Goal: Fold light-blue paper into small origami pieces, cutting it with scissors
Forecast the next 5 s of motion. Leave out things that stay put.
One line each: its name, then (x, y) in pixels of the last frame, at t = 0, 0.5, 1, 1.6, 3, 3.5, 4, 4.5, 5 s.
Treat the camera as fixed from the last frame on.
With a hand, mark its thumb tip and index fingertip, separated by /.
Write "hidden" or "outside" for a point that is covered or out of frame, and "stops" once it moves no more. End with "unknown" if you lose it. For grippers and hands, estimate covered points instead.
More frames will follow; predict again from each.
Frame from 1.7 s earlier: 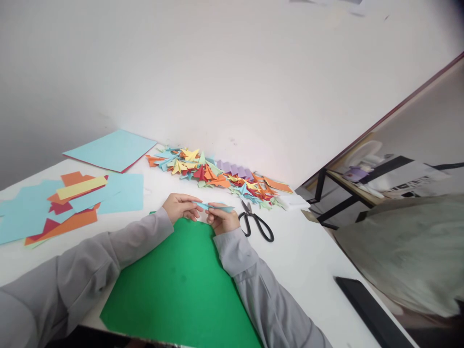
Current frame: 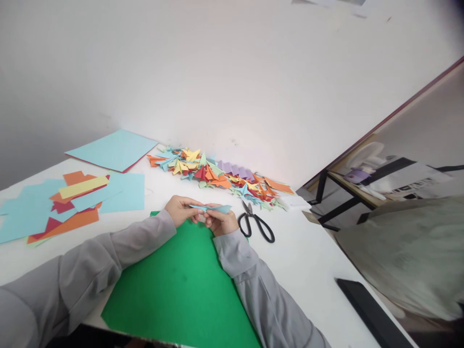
left hand: (205, 212)/(206, 207) (205, 212)/(205, 207) (203, 200)/(200, 212) (201, 199)/(200, 212) (202, 201)/(199, 212) (201, 202)/(198, 211) (202, 203)/(198, 211) (202, 202)/(198, 212) (207, 212)/(202, 216)

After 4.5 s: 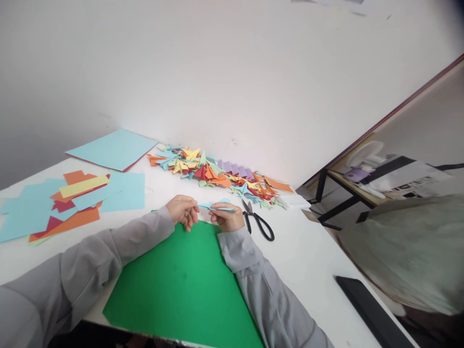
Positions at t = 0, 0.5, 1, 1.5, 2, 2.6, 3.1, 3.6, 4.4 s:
folded light-blue origami piece: (219, 207) (215, 211) (213, 210) (207, 202) (210, 202) (213, 203) (213, 202) (214, 203) (219, 202)
left hand: (202, 201)/(199, 210) (207, 211)/(202, 215) (208, 211)/(200, 214) (200, 205)/(197, 208) (201, 206)/(198, 210) (206, 207)/(200, 212) (207, 210)/(202, 213) stops
right hand: (212, 211)/(212, 206) (204, 217)/(204, 213) (204, 215)/(208, 194) (207, 210)/(219, 190) (205, 209)/(216, 193) (204, 209)/(210, 202) (205, 209)/(210, 206) (202, 208)/(202, 212) (207, 205)/(211, 209)

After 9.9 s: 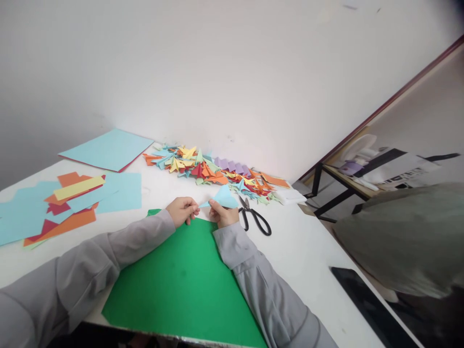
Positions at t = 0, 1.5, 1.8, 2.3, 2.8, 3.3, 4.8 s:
folded light-blue origami piece: (223, 199) (215, 200) (214, 201) (212, 202) (209, 204) (208, 207) (206, 208)
left hand: (197, 207)/(198, 211) (209, 212)/(198, 214) (207, 213)/(197, 216) (208, 215)/(199, 217) stops

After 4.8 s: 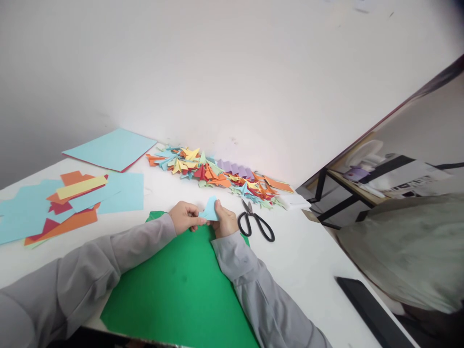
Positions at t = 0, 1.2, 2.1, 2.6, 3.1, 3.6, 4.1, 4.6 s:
left hand: (209, 222)/(201, 223) (205, 209)/(199, 209) (204, 209)/(195, 210) (206, 209)/(200, 208) (205, 209)/(199, 211) (201, 203)/(196, 210) (196, 194)/(192, 202) (203, 206)/(196, 210)
right hand: (216, 200)/(209, 212) (206, 208)/(206, 213) (203, 212)/(206, 215) stops

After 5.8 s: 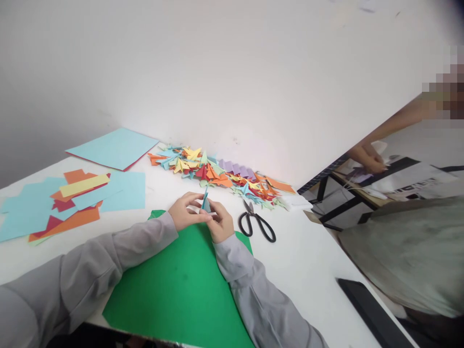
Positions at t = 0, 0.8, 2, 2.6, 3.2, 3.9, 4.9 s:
folded light-blue origami piece: (206, 203) (197, 202) (194, 201) (194, 202) (195, 207) stops
left hand: (209, 217)/(208, 197) (201, 207)/(199, 209) (203, 212)/(197, 212) (204, 211)/(198, 212) (205, 213)/(202, 210) (205, 214)/(205, 211) (201, 222)/(203, 208)
right hand: (202, 211)/(203, 199) (207, 207)/(211, 203) (204, 212)/(203, 207) (205, 212)/(206, 207) (206, 213)/(208, 212) (207, 214)/(211, 214) (206, 218)/(200, 218)

